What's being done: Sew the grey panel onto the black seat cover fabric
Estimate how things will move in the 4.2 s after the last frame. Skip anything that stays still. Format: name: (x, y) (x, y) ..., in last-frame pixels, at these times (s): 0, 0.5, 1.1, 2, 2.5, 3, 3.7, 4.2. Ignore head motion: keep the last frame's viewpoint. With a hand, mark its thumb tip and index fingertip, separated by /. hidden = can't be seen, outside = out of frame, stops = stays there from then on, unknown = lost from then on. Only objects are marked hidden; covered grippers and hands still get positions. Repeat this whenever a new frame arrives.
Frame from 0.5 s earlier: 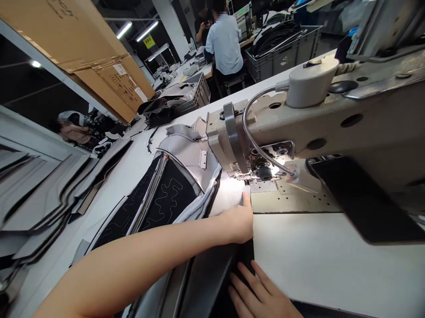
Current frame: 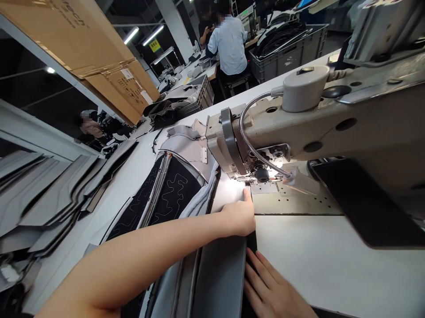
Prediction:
grey and black seat cover fabric: (189, 225) (189, 239) (186, 232) (183, 203) (181, 187) (182, 182) (184, 177) (174, 177)
left hand: (250, 218)/(246, 187) (224, 298)/(240, 279) (228, 280)/(243, 246) (227, 217)/(245, 201) (237, 203)/(245, 204) unknown
right hand: (251, 288)/(237, 273) (258, 295)/(234, 281) (257, 297)/(236, 285) (246, 270)/(240, 249) (245, 249)/(239, 228) (250, 248)/(238, 230) (251, 247)/(239, 231) (249, 251)/(239, 235)

